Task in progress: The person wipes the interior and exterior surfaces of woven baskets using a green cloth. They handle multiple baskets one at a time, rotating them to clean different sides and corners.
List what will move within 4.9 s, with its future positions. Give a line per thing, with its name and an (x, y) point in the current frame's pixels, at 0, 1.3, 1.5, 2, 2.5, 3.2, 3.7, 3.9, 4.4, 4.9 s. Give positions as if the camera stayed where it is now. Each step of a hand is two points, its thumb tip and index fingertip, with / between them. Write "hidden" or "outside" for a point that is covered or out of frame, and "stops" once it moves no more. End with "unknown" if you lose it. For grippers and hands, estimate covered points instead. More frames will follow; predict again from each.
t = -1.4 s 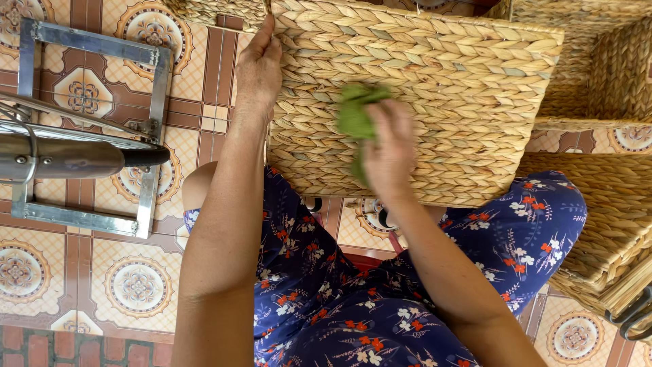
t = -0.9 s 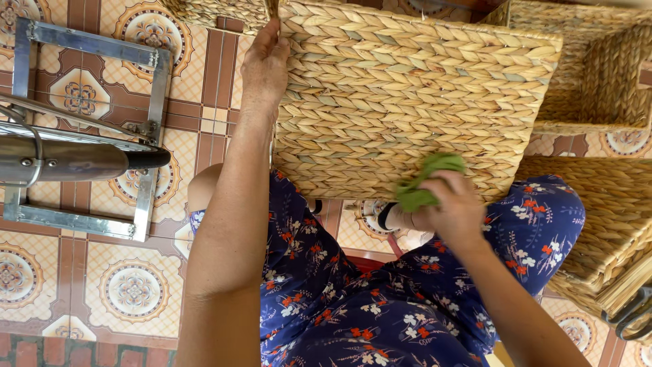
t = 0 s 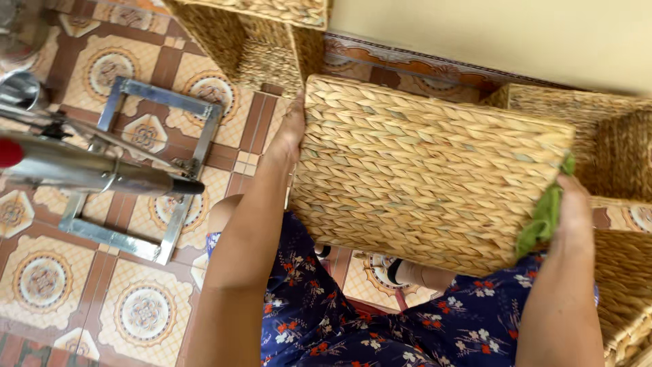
rectangular woven basket: (426, 175) (470, 157) (476, 164) (464, 238) (443, 236) (439, 236) (442, 239) (436, 238) (437, 240) (429, 239)
green cloth: (545, 212) (615, 206) outside outside (634, 348) (468, 256) (396, 237) (468, 256) (359, 264) (443, 282)
left hand: (300, 87)/(308, 97) (345, 140)/(357, 100) (324, 173)/(328, 133) (287, 252)/(282, 254) (278, 245)/(280, 241) (282, 254)/(286, 248) (283, 253)/(284, 248) (281, 251)/(284, 246) (282, 254)/(286, 247) (286, 250)/(291, 242)
right hand: (561, 174)/(553, 170) (607, 205)/(622, 186) (630, 251)/outside (639, 343)/outside (590, 317)/(650, 301) (498, 271)/(469, 244) (399, 253)/(372, 244) (489, 269)/(457, 254) (339, 297)/(324, 284) (449, 301)/(435, 285)

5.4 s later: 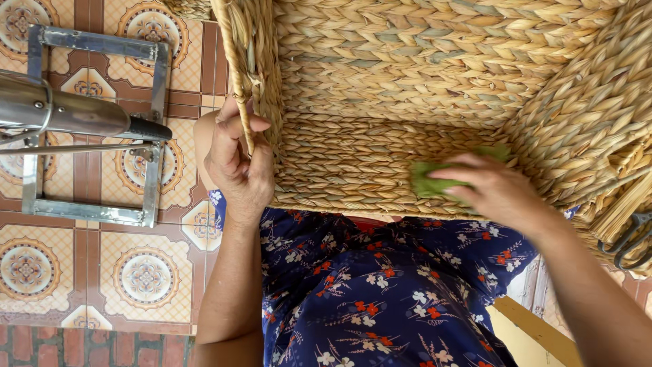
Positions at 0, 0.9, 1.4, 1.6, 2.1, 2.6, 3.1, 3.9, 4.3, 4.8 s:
rectangular woven basket: (418, 97) (448, 100) (463, 98) (461, 97) (454, 94) (455, 91) (452, 89) (427, 88) (426, 82) (421, 81)
green cloth: (443, 175) (438, 103) (416, 17) (506, 37) (407, 26) (428, 55) (454, 67) (424, 91) (336, 80) (329, 101)
left hand: (257, 142)/(260, 125) (275, 147)/(284, 127) (279, 141)/(288, 123) (277, 145)/(287, 125) (277, 147)/(283, 126) (274, 143)/(282, 121) (275, 142)/(281, 120) (267, 138)/(277, 111) stops
right hand: (438, 195)/(426, 183) (442, 97)/(437, 75) (437, 20)/outside (531, 38)/outside (398, 39)/(386, 17) (430, 78)/(414, 66) (455, 88)/(454, 66) (425, 115)/(411, 93) (335, 117)/(314, 107) (335, 137)/(313, 128)

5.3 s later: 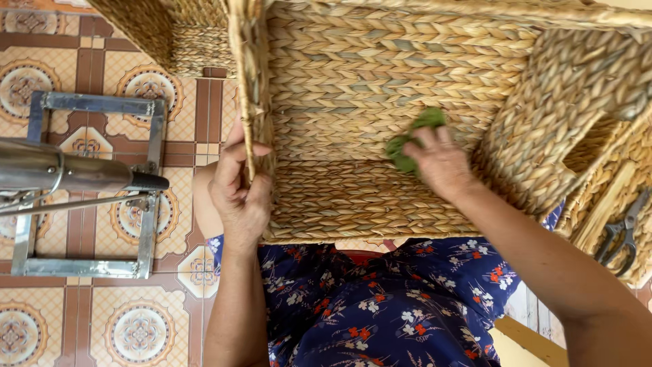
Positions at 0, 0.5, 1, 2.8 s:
rectangular woven basket: (402, 117) (421, 118) (413, 116) (412, 117)
green cloth: (413, 140) (409, 150) (459, 76) (322, 127)
right hand: (440, 163)/(411, 154) (417, 155)/(412, 139) (448, 78)/(481, 42) (321, 147)/(300, 138)

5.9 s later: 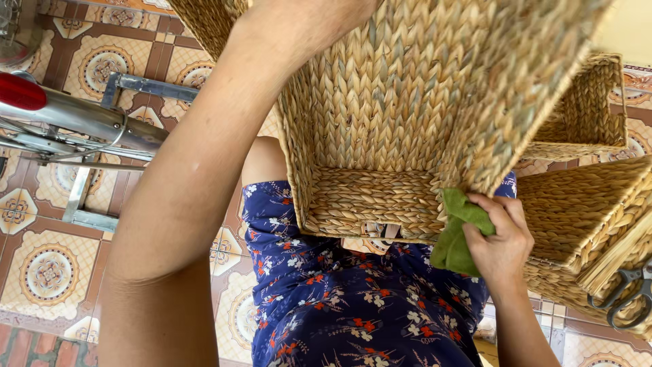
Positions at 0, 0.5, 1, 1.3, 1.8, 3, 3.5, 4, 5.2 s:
rectangular woven basket: (397, 102) (400, 104) (397, 126) (391, 120) (385, 124) (391, 136) (390, 133) (389, 131) (409, 125)
green cloth: (461, 232) (461, 228) (465, 245) (451, 192) (381, 191) (351, 195) (355, 195) (386, 191) (364, 182)
right hand: (472, 221)/(475, 195) (474, 217)/(478, 192) (479, 232)/(478, 211) (452, 200)/(479, 173) (395, 187)/(378, 179) (340, 223)/(335, 208) (354, 226)/(340, 214) (385, 191)/(379, 179) (345, 187)/(341, 171)

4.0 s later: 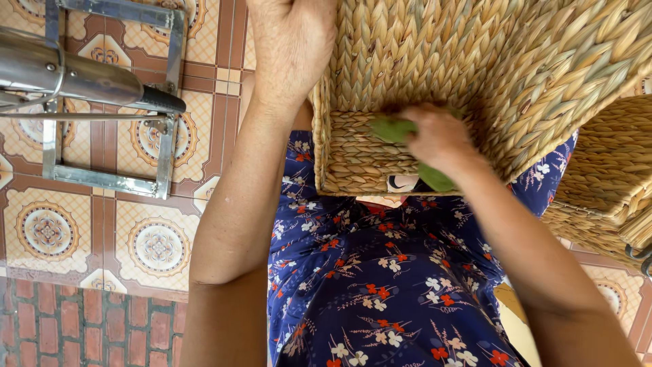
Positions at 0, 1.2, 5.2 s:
rectangular woven basket: (433, 69) (464, 59) (433, 84)
green cloth: (407, 143) (382, 133) (467, 158)
left hand: outside/(328, 5) outside outside
right hand: (406, 143)/(399, 128) (359, 140)/(354, 121) (516, 117)/(492, 114)

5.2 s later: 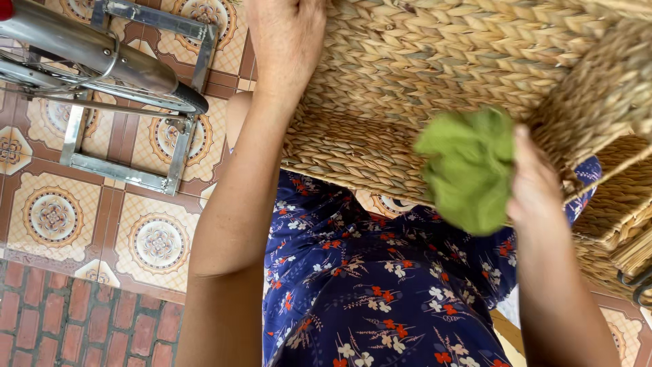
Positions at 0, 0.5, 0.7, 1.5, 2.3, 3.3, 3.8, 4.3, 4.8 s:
rectangular woven basket: (443, 92) (426, 77) (426, 76) (427, 72) (408, 66) (431, 61) (434, 60) (446, 60) (444, 66)
green cloth: (469, 168) (359, 125) (410, 129) (361, 122) (330, 138) (358, 133) (458, 148) (474, 156) (388, 150)
right hand: (514, 132)/(492, 130) (361, 136)/(356, 123) (413, 133)/(412, 120) (354, 135)/(352, 123) (321, 148)/(319, 135) (351, 149)/(344, 133) (460, 136)/(465, 124) (489, 147)/(486, 129) (376, 172)/(378, 157)

